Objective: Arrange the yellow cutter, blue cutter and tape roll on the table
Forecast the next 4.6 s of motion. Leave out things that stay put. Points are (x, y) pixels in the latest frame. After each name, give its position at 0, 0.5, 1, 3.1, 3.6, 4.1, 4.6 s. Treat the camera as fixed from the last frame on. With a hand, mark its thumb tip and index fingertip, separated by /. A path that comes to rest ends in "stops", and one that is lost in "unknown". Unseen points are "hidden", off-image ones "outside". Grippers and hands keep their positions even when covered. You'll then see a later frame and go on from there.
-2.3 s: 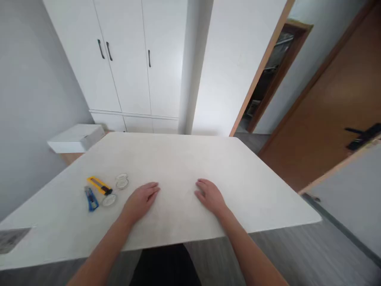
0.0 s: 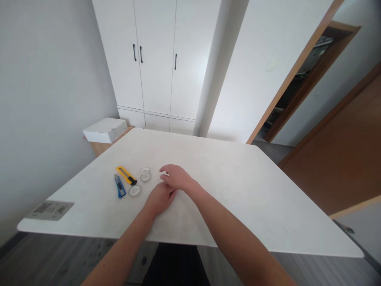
bunch of white tape rolls: (142, 180) (142, 180) (141, 182) (129, 193) (129, 194) (163, 178) (201, 189)
right hand: (162, 176)/(160, 172) (141, 173)/(143, 165) (144, 182)/(141, 172) (134, 194)/(128, 192) (133, 194)/(129, 192) (163, 180)/(160, 174) (203, 194)/(198, 186)

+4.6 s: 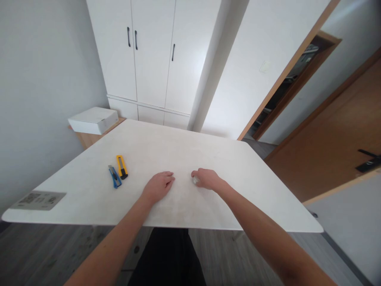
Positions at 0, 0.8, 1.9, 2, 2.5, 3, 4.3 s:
bunch of white tape rolls: (196, 180) (197, 179) (195, 180) (195, 180) (196, 180) (198, 179) (223, 170)
right hand: (198, 184)/(193, 177) (223, 197)/(221, 183) (198, 185)/(191, 178) (198, 185)/(191, 178) (198, 187)/(191, 178) (216, 186)/(209, 169) (223, 176)/(219, 168)

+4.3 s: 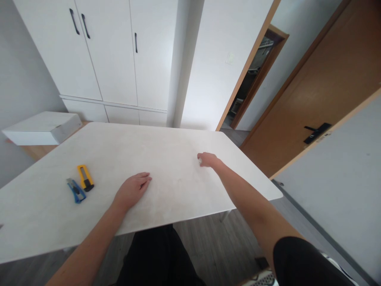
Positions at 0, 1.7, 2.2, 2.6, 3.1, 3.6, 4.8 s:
yellow cutter: (86, 177) hidden (212, 169) stops
blue cutter: (76, 191) (76, 191) (76, 191) (76, 191) (76, 191) hidden (219, 177)
bunch of white tape rolls: (201, 161) (209, 160) stops

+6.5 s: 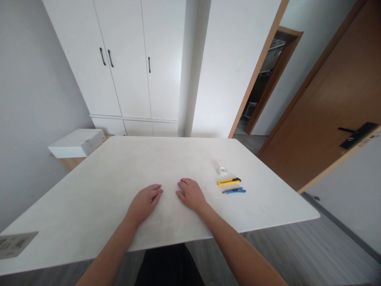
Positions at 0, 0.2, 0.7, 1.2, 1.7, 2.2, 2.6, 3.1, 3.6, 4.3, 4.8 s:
yellow cutter: (229, 182) (229, 182) (229, 182) (229, 182) (229, 182) (229, 182) (226, 185) (227, 169) (193, 162) (123, 181) (110, 171)
blue cutter: (234, 191) (234, 191) (234, 191) (234, 191) (234, 191) (232, 191) (228, 183) (229, 172) (195, 163) (124, 182) (110, 173)
bunch of white tape rolls: (222, 171) (222, 171) (222, 171) (222, 171) (222, 171) (222, 171) (222, 171) (222, 172) (196, 170) (126, 195) (129, 191)
right hand: (178, 192)/(177, 185) (178, 192)/(177, 185) (178, 192)/(177, 185) (178, 192)/(177, 185) (182, 193)/(180, 190) (238, 191)/(232, 188) (234, 185)/(227, 182) (225, 175)/(228, 168) (194, 172)/(196, 167) (124, 195)/(131, 187) (112, 181)/(114, 177)

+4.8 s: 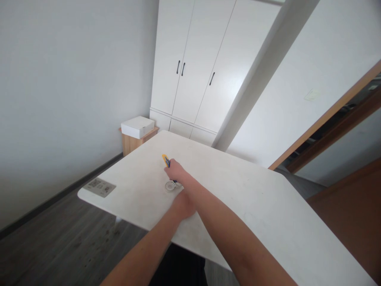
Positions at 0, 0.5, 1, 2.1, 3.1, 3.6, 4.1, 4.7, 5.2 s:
yellow cutter: (166, 160) (160, 177) stops
blue cutter: (168, 163) (149, 176) stops
right hand: (165, 169)/(167, 166) (170, 166)/(175, 160) (241, 214)/(238, 206) (239, 220)/(238, 208) (239, 220)/(238, 208) (239, 220)/(238, 208) (239, 220)/(238, 208) (238, 216)/(236, 208) (184, 186)/(179, 173)

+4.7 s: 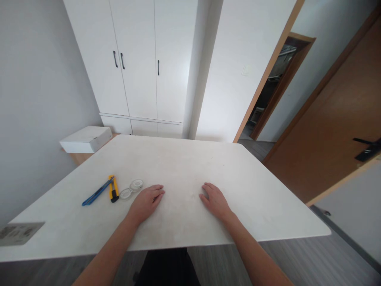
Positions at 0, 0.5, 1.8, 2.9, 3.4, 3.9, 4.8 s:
bunch of white tape rolls: (132, 188) (132, 188) (125, 192) (124, 193) (125, 193) (125, 193) (187, 202)
right hand: (201, 194)/(200, 187) (140, 188)/(133, 177) (129, 193)/(122, 190) (128, 192)/(122, 191) (129, 198)/(122, 190) (131, 192)/(125, 188) (191, 207)/(184, 199)

